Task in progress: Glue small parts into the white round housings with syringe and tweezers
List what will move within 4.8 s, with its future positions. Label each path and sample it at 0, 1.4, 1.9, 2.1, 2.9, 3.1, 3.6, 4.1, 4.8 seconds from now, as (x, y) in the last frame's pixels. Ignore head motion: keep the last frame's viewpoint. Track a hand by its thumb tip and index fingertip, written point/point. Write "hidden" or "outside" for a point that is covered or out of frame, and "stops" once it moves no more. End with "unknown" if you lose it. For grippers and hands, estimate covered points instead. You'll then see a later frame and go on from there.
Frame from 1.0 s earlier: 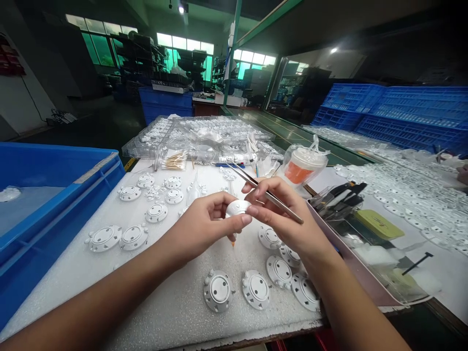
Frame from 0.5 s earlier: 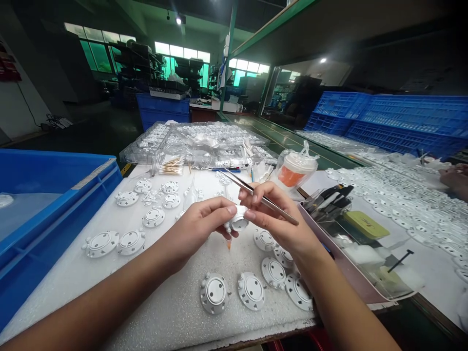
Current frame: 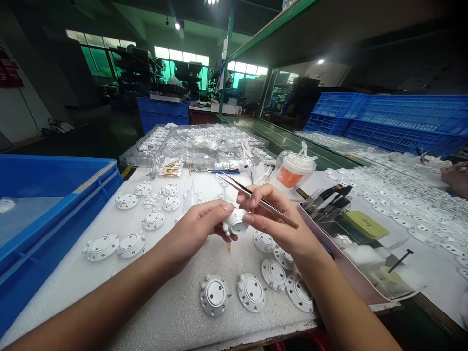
white round housing: (236, 221) (203, 181) (177, 219) (173, 244) stops
white round housing: (131, 246) (131, 246) (131, 246) (129, 246) (119, 249) (120, 250) (121, 247) (201, 305) (231, 244)
metal tweezers: (260, 200) (271, 194) (265, 191) (267, 185) (250, 188) (254, 185) stops
clear syringe with orange tip: (228, 242) (228, 242) (228, 242) (228, 242) (228, 242) (228, 242) (228, 242) (232, 219) (280, 217)
left hand: (236, 202)/(241, 224) (216, 191)/(205, 173) (182, 233)/(182, 217) (174, 262)/(173, 243) (133, 249)/(139, 232) (135, 250)/(140, 234) (136, 248)/(135, 235) (196, 307)/(222, 281) (254, 260)/(235, 245)
right hand: (246, 218)/(254, 209) (259, 198)/(254, 196) (253, 188)/(258, 187) (259, 185)/(258, 189) (243, 194)/(245, 198) (246, 188)/(264, 171) (218, 223)/(225, 185) (222, 221)/(222, 231) (347, 166)/(306, 206)

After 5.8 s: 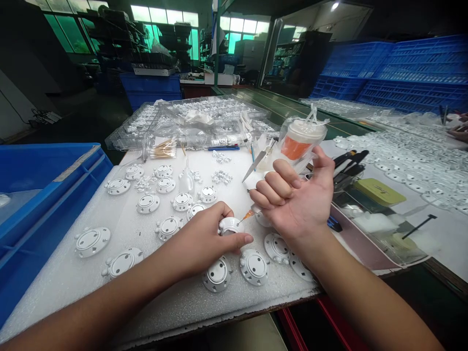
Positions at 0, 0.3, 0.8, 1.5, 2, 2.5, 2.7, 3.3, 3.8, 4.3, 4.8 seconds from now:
white round housing: (230, 226) (230, 227) (230, 226) (228, 225) (202, 187) (192, 183) (195, 187) (199, 193) (203, 197) stops
metal tweezers: (257, 162) (257, 162) (257, 162) (257, 162) (257, 162) (257, 161) (260, 160) (265, 171) (280, 189) stops
clear syringe with orange tip: (279, 191) (280, 192) (282, 190) (259, 189) (245, 188) (222, 183) stops
left hand: (255, 239)/(232, 225) (254, 240)/(232, 225) (255, 240)/(233, 225) (249, 232)/(232, 224) (225, 185)/(212, 189) (213, 174)/(202, 180) (213, 177)/(202, 182) (216, 181)/(207, 188) (223, 186)/(210, 195) stops
right hand: (316, 144)/(300, 187) (319, 150)/(303, 189) (321, 148)/(306, 192) (349, 204)/(309, 243) (259, 163)/(257, 180) (260, 155)/(265, 161) (243, 171)/(247, 173) (257, 174)/(259, 179) (270, 191)/(273, 196) (267, 190)/(273, 196) (270, 188)/(273, 194)

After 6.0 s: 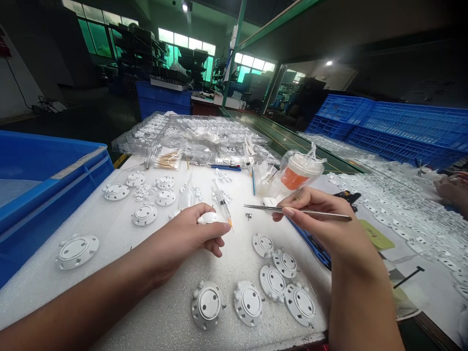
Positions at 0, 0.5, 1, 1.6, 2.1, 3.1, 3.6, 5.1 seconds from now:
metal tweezers: (296, 212) (283, 216) (279, 217) (276, 217) (276, 217) (275, 217) (275, 219) (281, 216)
left hand: (235, 221)/(223, 218) (237, 230)/(225, 227) (236, 230)/(225, 228) (236, 231)/(225, 228) stops
right hand: (283, 211)/(290, 214) (268, 219)/(272, 219) (266, 217)/(270, 221) (265, 217)/(269, 223) (265, 217)/(270, 224) (265, 218)/(269, 225) (266, 218)/(269, 225) (275, 211)/(287, 217)

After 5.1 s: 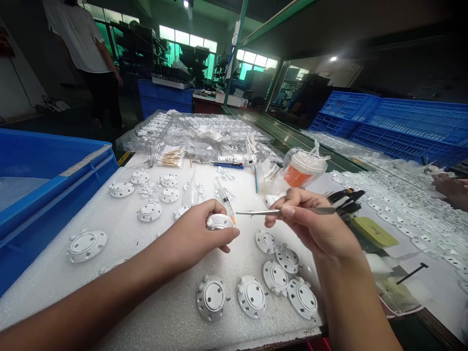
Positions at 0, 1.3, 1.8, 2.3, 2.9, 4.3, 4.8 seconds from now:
metal tweezers: (285, 212) (270, 211) (270, 210) (273, 204) (266, 208) (255, 207) (253, 210)
left hand: (242, 229)/(229, 227) (243, 228)/(231, 227) (243, 228)/(230, 227) (243, 227)/(230, 225) (245, 227)/(231, 223) (252, 244)/(242, 233) (249, 242)/(242, 237)
right hand: (280, 207)/(291, 213) (262, 207)/(272, 214) (271, 202)/(264, 207) (270, 209)/(264, 202) (262, 212)/(259, 208) (236, 223)/(242, 214) (236, 221)/(241, 218)

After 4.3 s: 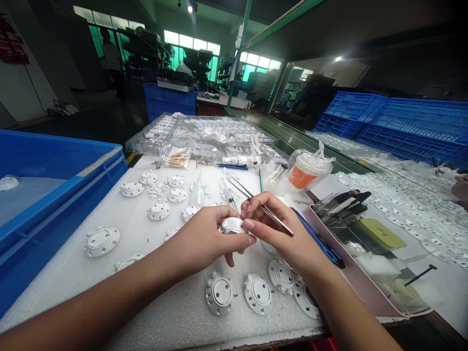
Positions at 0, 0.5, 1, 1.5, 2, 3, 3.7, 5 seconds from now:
metal tweezers: (262, 207) (259, 209) (258, 212) (258, 212) (259, 211) (260, 211) (257, 213) (278, 196)
left hand: (259, 242)/(249, 232) (256, 240)/(249, 235) (253, 240)/(247, 236) (254, 240)/(246, 237) (257, 239)/(246, 234) (263, 246)/(253, 233) (256, 244)/(249, 231) (241, 243)/(233, 223)
right hand: (244, 222)/(249, 214) (243, 220)/(247, 217) (241, 224)/(246, 221) (239, 226)/(244, 220) (242, 226)/(245, 218) (247, 217)/(248, 221) (239, 226)/(244, 222) (280, 187)/(270, 199)

